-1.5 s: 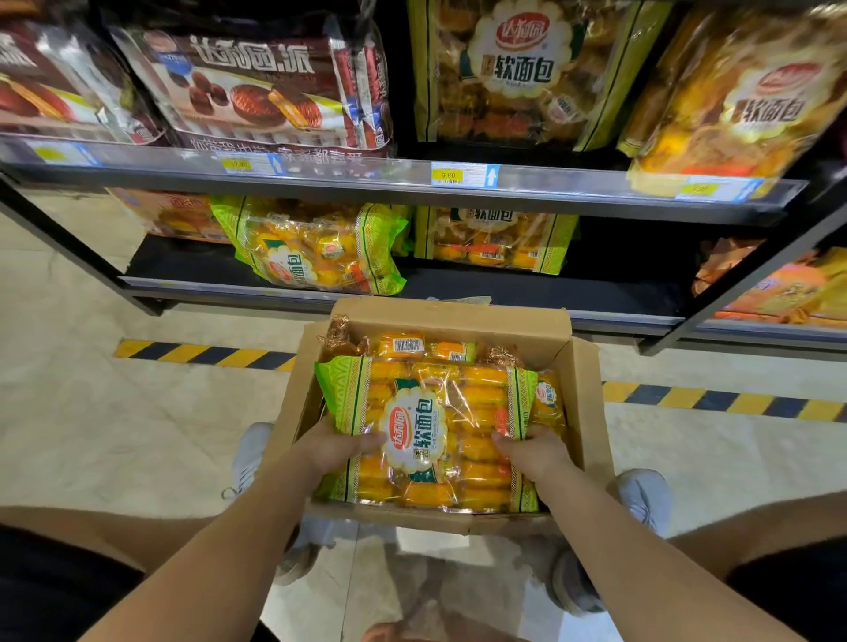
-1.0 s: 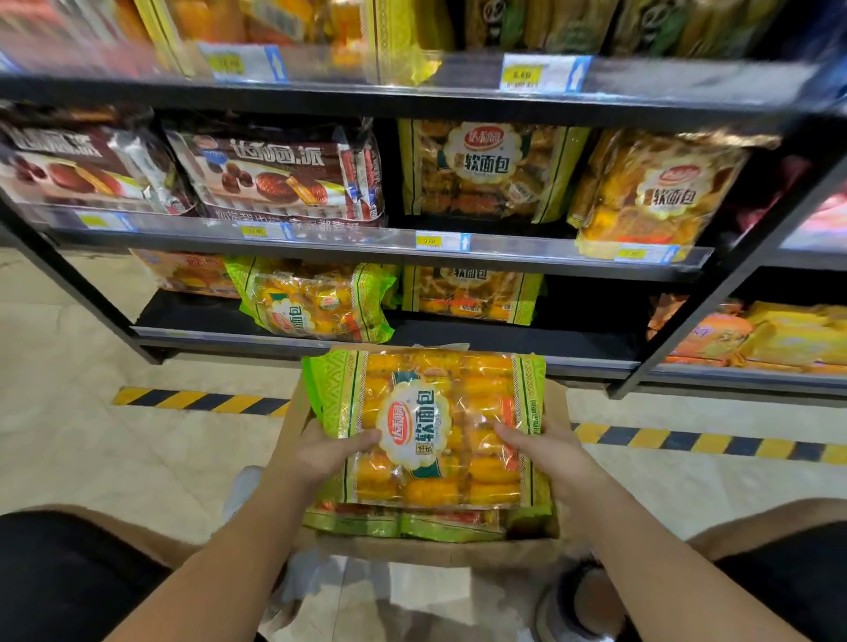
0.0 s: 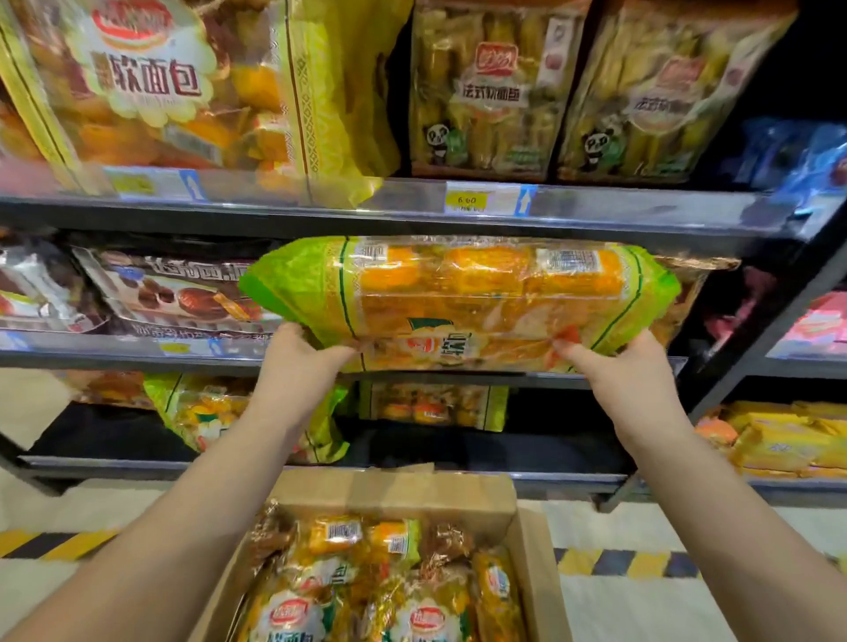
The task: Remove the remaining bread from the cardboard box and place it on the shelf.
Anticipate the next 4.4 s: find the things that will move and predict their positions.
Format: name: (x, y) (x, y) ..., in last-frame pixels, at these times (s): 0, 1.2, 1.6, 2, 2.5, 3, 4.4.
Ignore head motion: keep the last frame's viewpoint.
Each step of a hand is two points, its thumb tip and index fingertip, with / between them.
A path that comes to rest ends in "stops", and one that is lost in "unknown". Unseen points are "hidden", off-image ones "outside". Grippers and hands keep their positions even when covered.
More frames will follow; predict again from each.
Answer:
large green-edged bread pack: (461, 302) (448, 294) (444, 295) (444, 295) (441, 294) (445, 301) (445, 301)
left hand: (367, 342)/(344, 328) (372, 306)/(344, 295) (375, 323)/(346, 306) (375, 328)/(355, 313) (377, 341)/(334, 301) (378, 482)/(374, 393) outside/(350, 638)
right hand: (553, 341)/(571, 325) (522, 306)/(535, 303) (504, 331)/(513, 317) (504, 338)/(516, 324) (509, 348)/(539, 310) (444, 514)/(441, 431) outside/(508, 631)

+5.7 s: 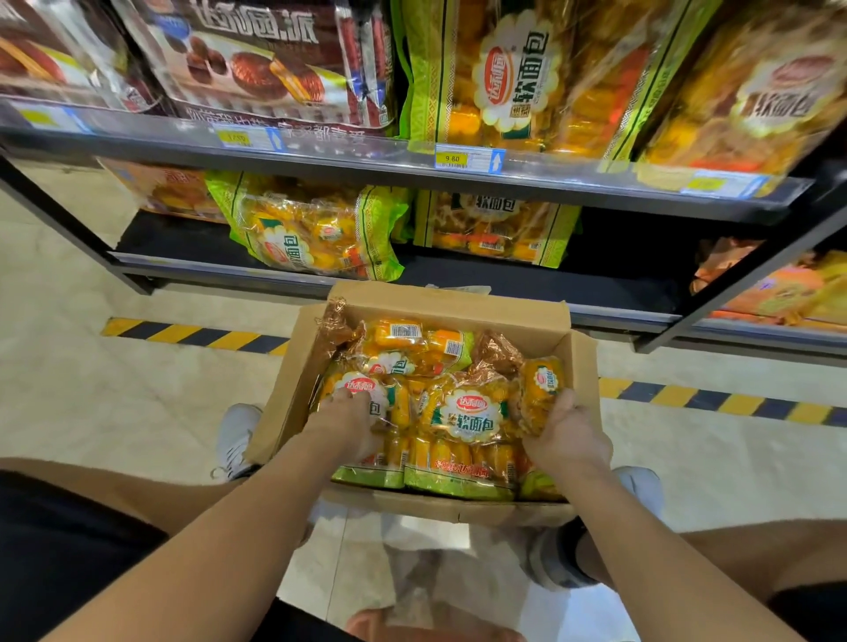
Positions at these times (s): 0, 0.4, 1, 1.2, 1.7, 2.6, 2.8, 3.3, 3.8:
small gold-tied bread bag: (540, 404) (552, 410) (544, 418) (542, 421) (526, 426) (542, 380) (555, 366) (599, 308) (649, 266)
small gold-tied bread bag: (360, 417) (365, 422) (371, 427) (370, 427) (386, 435) (384, 390) (393, 372) (421, 300) (454, 237)
left hand: (382, 439)/(362, 395) (366, 439)/(323, 400) (379, 430)/(324, 414) (375, 439)/(328, 418) (395, 439)/(357, 438) (385, 437)/(374, 412) (393, 450)/(358, 380) (438, 412)/(401, 309) (498, 255)/(457, 207)
right hand: (531, 433)/(564, 402) (530, 413)/(572, 393) (550, 396)/(582, 380) (555, 411)/(581, 397) (555, 435)/(567, 425) (634, 467)/(622, 434) (656, 481)/(647, 441) (747, 434)/(743, 381) (794, 309)/(772, 268)

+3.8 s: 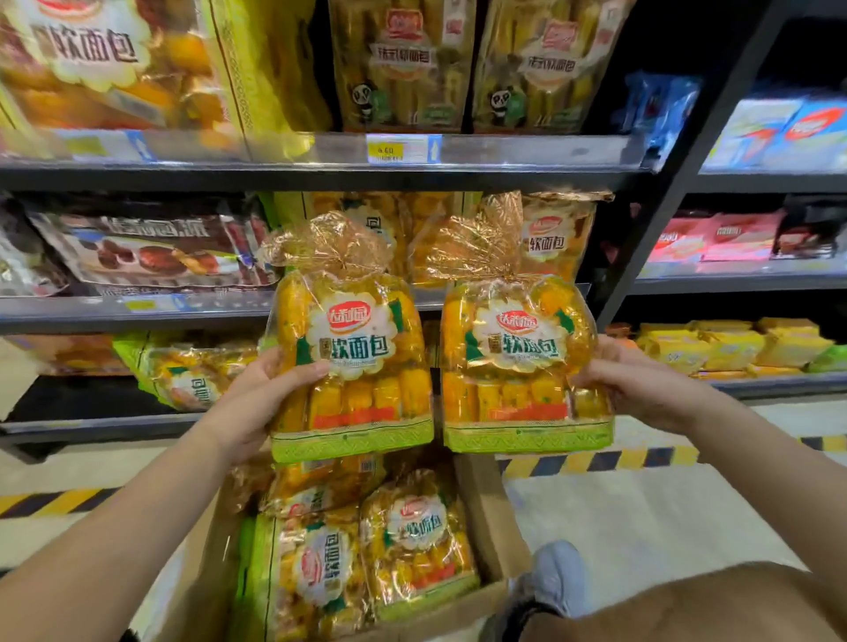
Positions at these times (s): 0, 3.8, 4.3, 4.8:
small gold-tied bread bag: (520, 355) (508, 326) hidden hidden
small gold-tied bread bag: (349, 357) (436, 364) (483, 357) (514, 337)
left hand: (322, 384)/(318, 344) (430, 394)/(409, 371) (480, 384)/(466, 351) (485, 369)/(474, 346)
right hand: (562, 382)/(554, 353) (500, 339)/(521, 336) (514, 393)/(522, 367) (530, 362)/(536, 349)

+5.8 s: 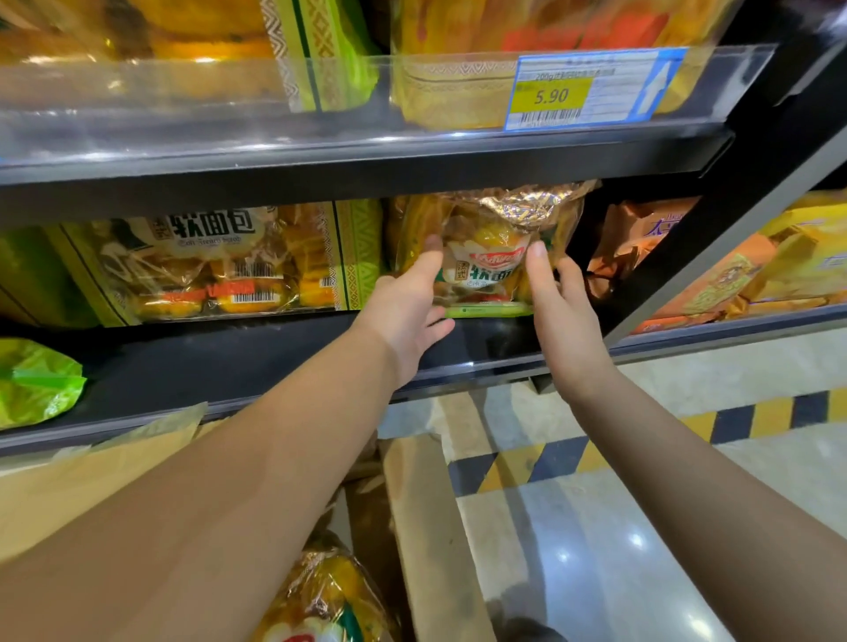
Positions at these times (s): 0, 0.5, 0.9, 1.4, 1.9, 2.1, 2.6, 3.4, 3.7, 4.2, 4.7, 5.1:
small gold-tied bread bag: (487, 252) (473, 232) (464, 226) (465, 222) stops
small gold-tied bread bag: (322, 606) (322, 606) (322, 606) (322, 606) (322, 606) (322, 606) (322, 606) (322, 606) outside (343, 637) outside outside
left hand: (447, 239)/(417, 266) (434, 202)/(414, 225) (442, 261)/(444, 252) unknown
right hand: (536, 242)/(542, 241) (519, 196)/(539, 213) (515, 201)/(538, 208) (496, 262)/(514, 215) (501, 270)/(521, 215) (481, 295)/(498, 236) (339, 529)/(309, 342) outside outside outside outside outside/(265, 593)

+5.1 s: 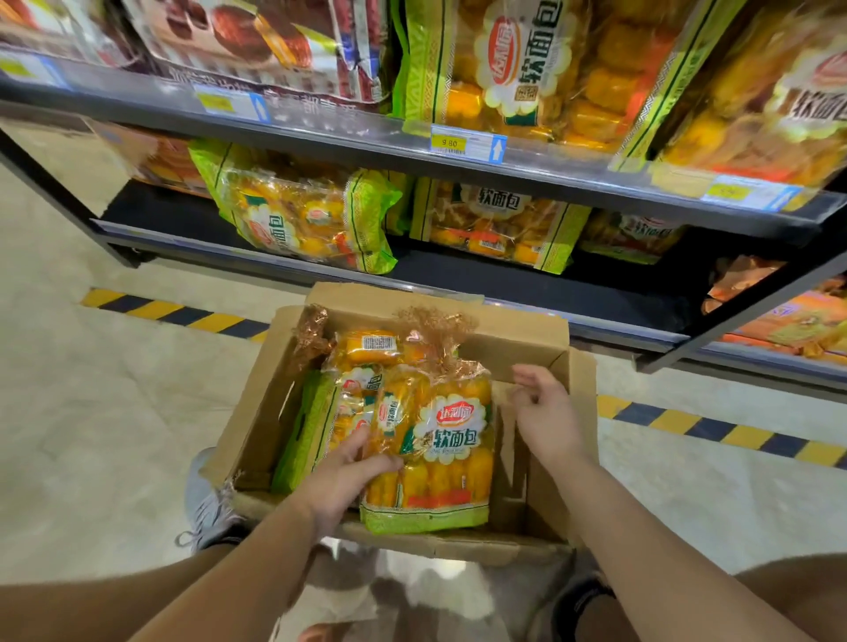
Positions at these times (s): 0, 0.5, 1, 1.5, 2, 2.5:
small gold-tied bread bag: (431, 443) (353, 422) (350, 422) (382, 386) (402, 337) (452, 281)
small gold-tied bread bag: (371, 355) (405, 357) (389, 355) (466, 353) (599, 366) (776, 308)
left hand: (410, 459)/(401, 426) (305, 443)/(321, 418) (289, 437)/(308, 414) (325, 403)/(339, 363) (351, 362)/(365, 333) (416, 305)/(421, 271)
right hand: (521, 386)/(516, 362) (423, 388)/(422, 335) (422, 379)/(415, 350) (470, 383)/(481, 344) (606, 380)/(604, 351) (766, 323)/(728, 283)

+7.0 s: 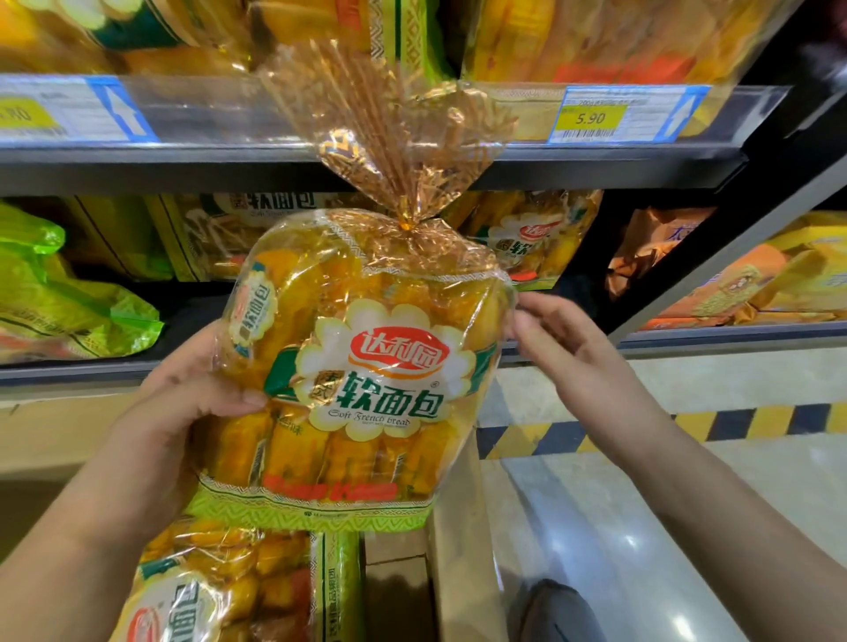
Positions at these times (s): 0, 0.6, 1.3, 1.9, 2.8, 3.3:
small gold-tied bread bag: (357, 371) (460, 300) (546, 267) (549, 272) (551, 273) (544, 281)
left hand: (256, 408)/(287, 371) (382, 364)/(382, 270) (508, 295)/(470, 266) (517, 260)/(483, 271) (510, 278)/(478, 280) (477, 297)/(428, 250)
right hand: (521, 316)/(517, 294) (538, 372)/(537, 299) (585, 283)/(608, 246) (600, 260)/(609, 236) (560, 311)/(595, 279) (566, 336)/(597, 316)

